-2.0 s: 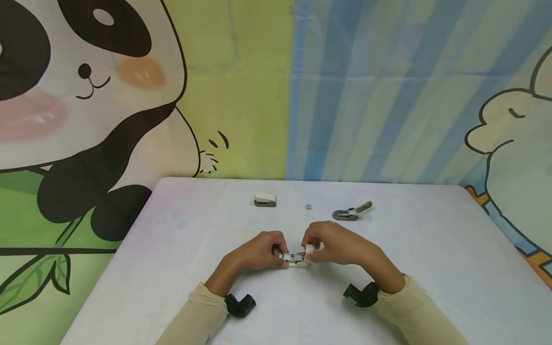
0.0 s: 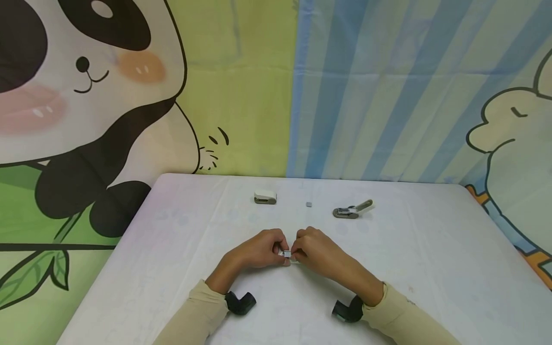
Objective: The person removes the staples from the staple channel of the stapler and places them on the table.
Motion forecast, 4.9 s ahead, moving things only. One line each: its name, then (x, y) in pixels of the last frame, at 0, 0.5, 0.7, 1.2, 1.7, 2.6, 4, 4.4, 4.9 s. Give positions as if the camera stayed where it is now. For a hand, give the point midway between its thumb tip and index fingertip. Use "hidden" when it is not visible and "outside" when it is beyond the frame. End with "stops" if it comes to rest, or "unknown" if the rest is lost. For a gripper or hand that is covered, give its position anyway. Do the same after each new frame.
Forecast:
pink and white mini stapler: (290, 257) (287, 257) (287, 256) (287, 256) (301, 255) stops
right hand: (290, 259) (287, 257) (285, 255) (288, 253) (304, 221) (310, 216) (307, 218) (308, 216) (298, 237)

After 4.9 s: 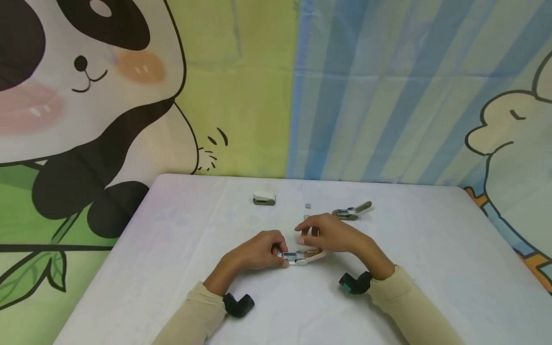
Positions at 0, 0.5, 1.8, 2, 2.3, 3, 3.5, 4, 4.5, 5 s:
pink and white mini stapler: (299, 257) (301, 253) (314, 240) (314, 240) (326, 238) (353, 228) stops
left hand: (284, 262) (284, 257) (293, 244) (293, 244) (305, 242) (332, 230) (335, 229) (335, 230) (318, 212) (283, 193)
right hand: (296, 239) (315, 251) (325, 236) (326, 237) (339, 236) (367, 226) (370, 225) (370, 223) (366, 203) (330, 191)

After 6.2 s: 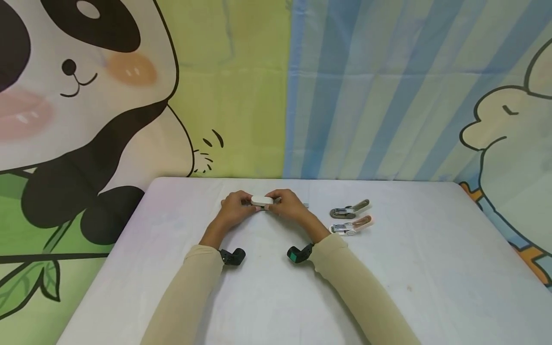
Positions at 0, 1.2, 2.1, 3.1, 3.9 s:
white and olive mini stapler: (262, 202) (277, 232) (295, 266) (284, 269) (297, 271)
left hand: (254, 204) (268, 238) (285, 272) (282, 274) (283, 277)
right hand: (263, 202) (279, 237) (297, 271) (276, 273) (301, 269)

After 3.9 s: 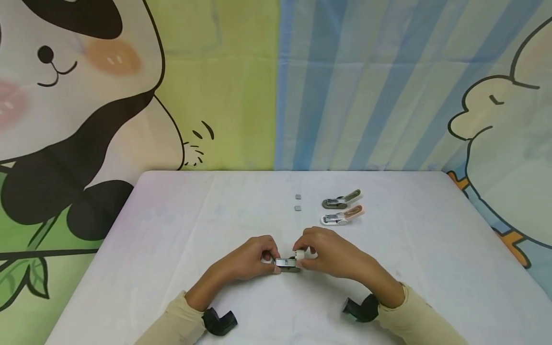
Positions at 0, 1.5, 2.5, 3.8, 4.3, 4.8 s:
small silver staple strip: hidden hidden (279, 262) (278, 262) (284, 251) (299, 218)
right hand: (295, 260) (285, 251) (283, 266) (278, 263) (283, 251) (299, 220)

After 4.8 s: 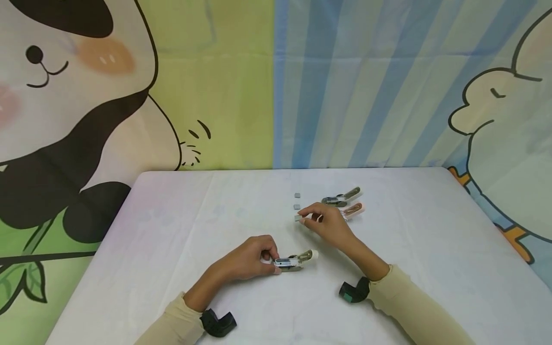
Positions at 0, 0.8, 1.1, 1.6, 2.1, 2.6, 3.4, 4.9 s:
white and olive mini stapler: (294, 261) (293, 262) (293, 261) (293, 261) (293, 261) (291, 265) (294, 264) (345, 241)
left hand: (277, 269) (276, 269) (276, 269) (276, 269) (276, 269) (276, 271) (276, 271) (324, 245)
right hand: (298, 219) (292, 219) (294, 220) (294, 220) (294, 222) (298, 248) (313, 262) (364, 239)

